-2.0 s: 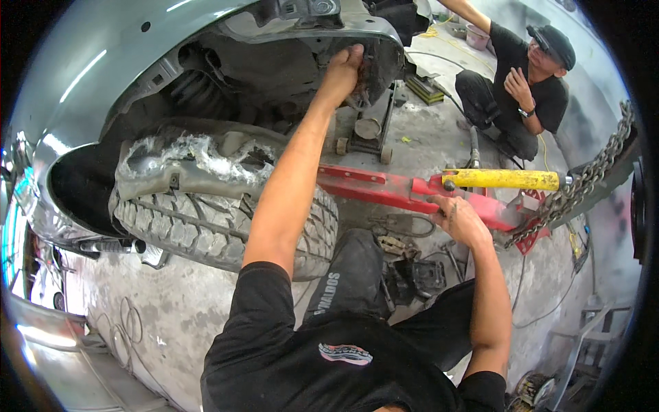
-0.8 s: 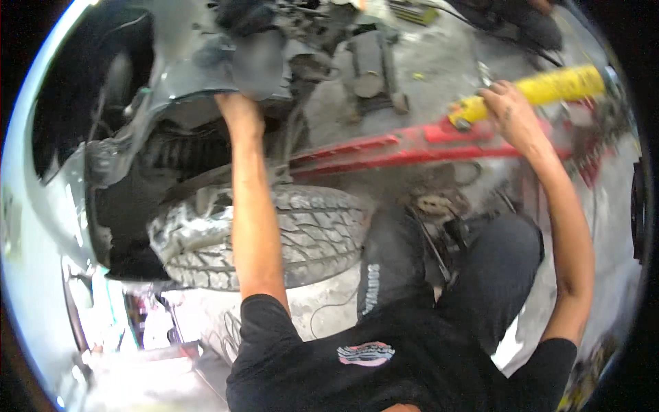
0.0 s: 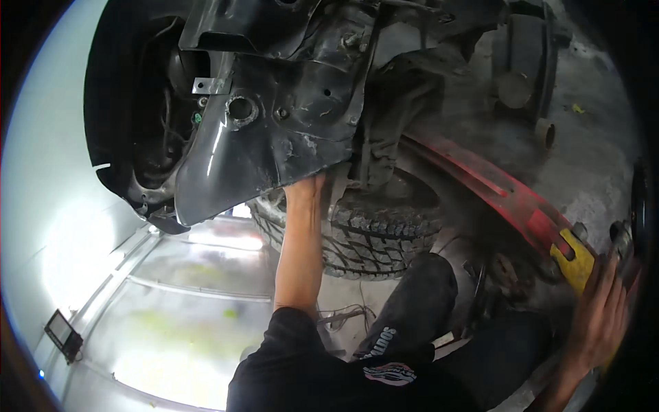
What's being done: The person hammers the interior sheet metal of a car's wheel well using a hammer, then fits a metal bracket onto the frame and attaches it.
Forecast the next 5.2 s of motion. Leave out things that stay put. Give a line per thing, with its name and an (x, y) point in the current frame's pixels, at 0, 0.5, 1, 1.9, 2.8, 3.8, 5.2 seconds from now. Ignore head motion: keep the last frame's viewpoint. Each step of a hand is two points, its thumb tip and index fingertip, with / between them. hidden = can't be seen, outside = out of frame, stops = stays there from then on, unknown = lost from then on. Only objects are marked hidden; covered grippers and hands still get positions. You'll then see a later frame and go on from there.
small metal bolt: (282, 113) (267, 126) (266, 125) (283, 113) hidden (307, 83) hidden
left hand: (277, 129)/(284, 104) (248, 137)/(262, 122) (253, 135)/(265, 114) (263, 131)/(276, 111) (298, 97)/(296, 89) (302, 85)/(309, 80) (294, 83)/(308, 87)
right hand: (603, 269)/(617, 244) (590, 280)/(603, 254) unknown

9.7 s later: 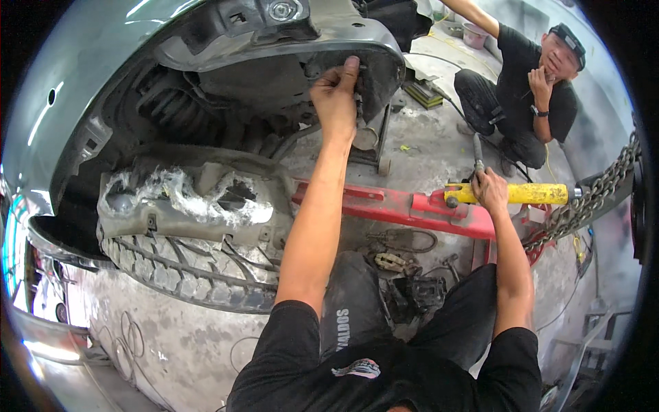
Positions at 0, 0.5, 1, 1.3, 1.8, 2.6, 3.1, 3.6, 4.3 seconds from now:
small metal bolt: hidden hidden hidden hidden (393, 132) (357, 71) (356, 73) (354, 74) (360, 74)
left hand: (351, 57)/(357, 74) (348, 66)/(348, 71) (325, 60)/(322, 51) (339, 124)/(341, 121) (381, 135)/(381, 138) (353, 106)/(333, 85) (345, 110)/(331, 91) (350, 109)/(335, 94) (358, 105)/(346, 96)
right hand: (476, 177)/(481, 176) (474, 177)/(479, 177) (472, 178)/(476, 178) (451, 173)/(450, 157) (401, 142)/(407, 131) (366, 77)/(360, 66) (363, 76)/(360, 69) (362, 69)/(358, 81) (368, 72)/(361, 70)

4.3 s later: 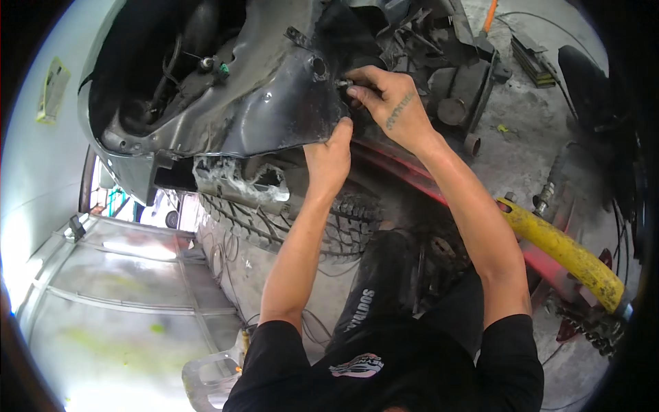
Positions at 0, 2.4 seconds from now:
left hand: (348, 116)/(339, 105) (341, 102)/(342, 92)

